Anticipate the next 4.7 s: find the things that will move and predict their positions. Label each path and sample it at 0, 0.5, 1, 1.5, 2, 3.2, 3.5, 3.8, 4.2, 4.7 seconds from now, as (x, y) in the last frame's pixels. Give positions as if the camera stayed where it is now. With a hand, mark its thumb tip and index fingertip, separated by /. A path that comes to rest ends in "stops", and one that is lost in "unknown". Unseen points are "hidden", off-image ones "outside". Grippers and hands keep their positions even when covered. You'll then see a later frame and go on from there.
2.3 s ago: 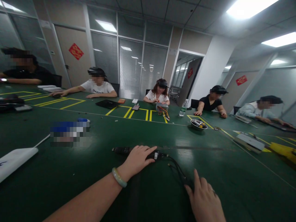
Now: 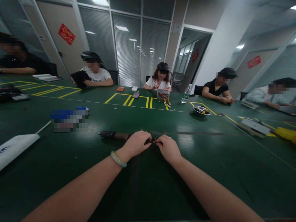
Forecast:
right hand: (159, 142)/(156, 143) (157, 140)/(155, 141) (157, 141)/(154, 142) (156, 142)/(153, 142) (155, 142)/(153, 142) (155, 141)/(153, 142) (155, 141)/(153, 142) (156, 140)/(153, 142) (156, 139)/(153, 141) (155, 139)/(152, 136)

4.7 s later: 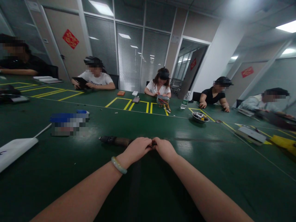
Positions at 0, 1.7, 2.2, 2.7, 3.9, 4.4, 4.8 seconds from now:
black corded electric screwdriver: (125, 142) hidden (230, 151) (230, 151) (230, 151) (231, 153) (228, 149)
left hand: (152, 149)/(151, 148) (156, 166)/(151, 165) (151, 172)/(164, 158) unknown

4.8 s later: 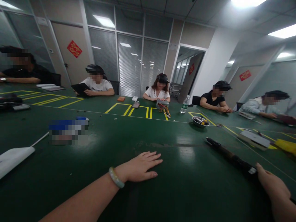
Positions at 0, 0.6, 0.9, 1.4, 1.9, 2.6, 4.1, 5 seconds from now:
black corded electric screwdriver: (230, 156) (180, 148) (139, 150) (128, 152) (128, 154) stops
left hand: (157, 178)/(164, 162) (158, 177)/(162, 151) (157, 166)/(160, 145) (153, 160)/(156, 149) (150, 159)/(152, 153) (152, 159)/(152, 155) stops
right hand: (256, 164)/(262, 170) (199, 147)/(198, 152) (160, 144)/(160, 151) (167, 161)/(175, 159) (172, 154)/(173, 157) (161, 155)/(160, 155) (157, 158)/(159, 159) (156, 155)/(157, 156)

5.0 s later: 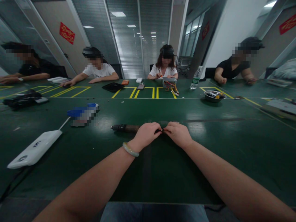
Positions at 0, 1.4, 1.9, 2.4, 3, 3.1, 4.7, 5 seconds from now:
black corded electric screwdriver: (136, 129) (175, 124) (206, 127) (255, 132) (255, 132) (255, 132) hidden (250, 132)
left hand: (161, 133)/(161, 130) (160, 142)/(165, 137) (162, 141)/(167, 131) (163, 141)/(167, 132) (159, 152)/(170, 138) (160, 149)/(169, 137) (163, 142)/(168, 133) unknown
right hand: (165, 130)/(165, 131) (203, 126)/(201, 126) unknown

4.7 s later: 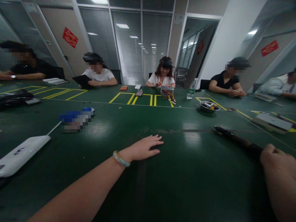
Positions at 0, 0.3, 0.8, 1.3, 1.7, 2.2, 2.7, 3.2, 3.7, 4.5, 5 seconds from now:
black corded electric screwdriver: hidden (243, 144) (221, 140) (153, 138) (140, 139) (140, 139) (135, 138) (136, 138) (135, 138) stops

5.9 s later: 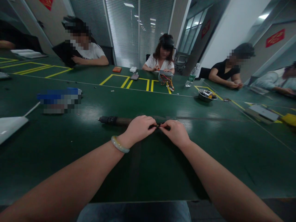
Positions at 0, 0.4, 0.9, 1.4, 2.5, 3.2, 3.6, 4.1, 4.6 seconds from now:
black corded electric screwdriver: (126, 122) (126, 122) (127, 122) (127, 122) (128, 122) (127, 122) (142, 122) (224, 129) (231, 129)
left hand: (156, 128)/(156, 126) (156, 128)/(156, 126) (156, 128)/(156, 126) (156, 128)/(157, 125) (156, 128)/(156, 127) (158, 133)/(156, 133) (154, 145)/(149, 144) (155, 142)/(151, 142) (157, 142)/(154, 141)
right hand: (161, 128)/(162, 129) (162, 128)/(162, 128) (161, 129)/(161, 129) (161, 127)/(160, 125) (161, 126)/(160, 127) (159, 126)/(159, 126) (173, 125)/(173, 125) (255, 146)/(258, 149) (209, 127)/(214, 120)

